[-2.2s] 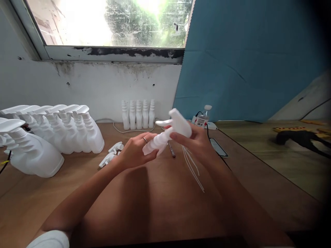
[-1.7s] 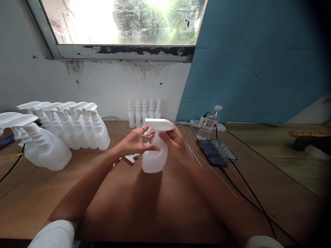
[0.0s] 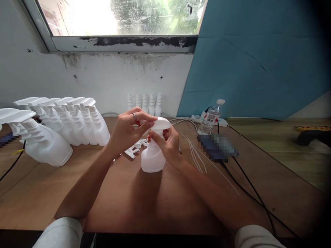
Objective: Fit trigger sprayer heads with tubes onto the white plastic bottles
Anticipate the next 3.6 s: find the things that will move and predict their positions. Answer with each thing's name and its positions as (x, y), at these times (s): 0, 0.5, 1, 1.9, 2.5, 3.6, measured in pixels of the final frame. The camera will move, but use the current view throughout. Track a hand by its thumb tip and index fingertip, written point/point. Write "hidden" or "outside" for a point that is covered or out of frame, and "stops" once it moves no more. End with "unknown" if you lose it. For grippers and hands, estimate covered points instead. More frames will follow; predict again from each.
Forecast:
white plastic bottle: (154, 156) (155, 158) (141, 168) (71, 146) stops
white trigger sprayer head: (159, 125) (158, 126) (136, 138) (44, 119) (42, 117) (42, 116)
left hand: (155, 123)/(157, 120) (146, 158)/(144, 145) (134, 176)/(132, 163) (74, 158)/(62, 150) (75, 156)/(54, 148) (82, 163)/(74, 174)
right hand: (150, 132)/(156, 127) (145, 134)/(154, 132) (142, 155)/(142, 136) (238, 151)/(234, 148) (237, 152)/(230, 147) (231, 149)/(224, 145)

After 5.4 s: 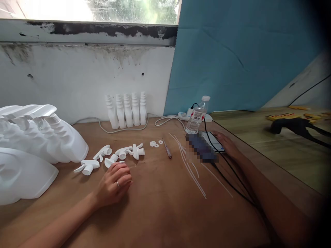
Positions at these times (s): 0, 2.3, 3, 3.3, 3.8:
white trigger sprayer head: (111, 162) (115, 165) (124, 180) (131, 188) (143, 180)
small white washer: (156, 145) (156, 145) (156, 145) (158, 154) (145, 172)
left hand: (127, 180)/(132, 179) (118, 167)/(119, 155) (127, 184)/(129, 173) (132, 198)/(140, 174) (149, 189)/(144, 174)
right hand: (219, 135)/(212, 133) (231, 129)/(224, 127) (164, 148)/(159, 144) (160, 155)/(158, 157) (150, 171)/(149, 173)

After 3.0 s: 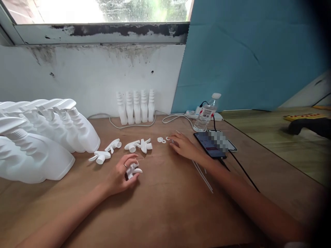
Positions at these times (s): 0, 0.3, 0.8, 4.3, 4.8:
white trigger sprayer head: (133, 171) (140, 179) (151, 172) (147, 176) (149, 177)
small white washer: (164, 141) (165, 149) (154, 164) hidden hidden
left hand: (136, 174)/(138, 164) (141, 186)/(149, 166) (157, 179)/(153, 165) (153, 183)/(147, 174) (153, 184)/(149, 168)
right hand: (172, 143)/(166, 140) (167, 150)/(166, 152) (159, 163)/(158, 165) unknown

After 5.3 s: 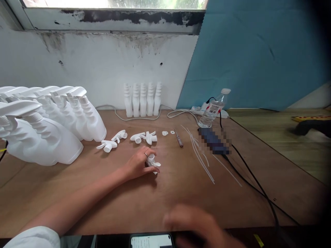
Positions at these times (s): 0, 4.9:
left hand: (159, 171)/(155, 157) (154, 159)/(153, 155)
right hand: (180, 214)/(166, 198) (139, 236)/(135, 227)

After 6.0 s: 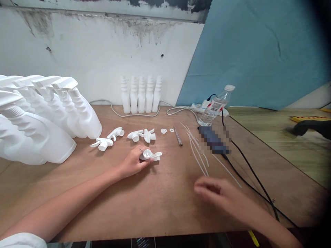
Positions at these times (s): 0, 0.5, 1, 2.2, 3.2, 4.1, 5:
white trigger sprayer head: (151, 156) (151, 155) (151, 155) (151, 156) (146, 156) (170, 168) (167, 168)
white plastic bottle: (126, 96) (126, 96) (126, 96) (126, 96) (126, 96) (125, 94) (145, 134)
thin plastic dip tube: (199, 156) (200, 157) (161, 119) (150, 125) (137, 127) (170, 131) (172, 135)
left hand: (153, 159)/(152, 154) (153, 159)/(152, 155) (154, 159)/(151, 157) (154, 158)/(153, 155) (153, 159)/(150, 158) (130, 105)/(122, 99) (141, 148)/(136, 135)
right hand: (197, 192)/(198, 198) (203, 164)/(207, 167) (152, 144)/(153, 146) (150, 143)/(150, 145) (149, 150)/(153, 153) (167, 151)/(165, 153) (173, 160)/(160, 162)

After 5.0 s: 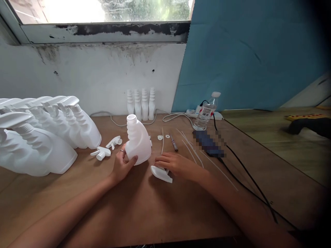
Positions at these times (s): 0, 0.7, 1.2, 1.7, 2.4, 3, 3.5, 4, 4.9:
white trigger sprayer head: (161, 174) (186, 145) (254, 64) (150, 125) (140, 118) (143, 123) stops
white plastic bottle: (138, 142) (141, 146) (146, 150) (143, 154) (141, 154) (141, 156) (140, 157) stops
thin plastic dip tube: (163, 141) (170, 131) (183, 111) hidden hidden hidden hidden hidden hidden
left hand: (136, 155)/(132, 143) (140, 159)/(137, 147) (142, 164)/(141, 151) (139, 159)/(136, 140) (142, 117)/(141, 112) (142, 122)/(139, 118) (143, 124)/(138, 122) (144, 124)/(139, 123) (144, 124)/(143, 118)

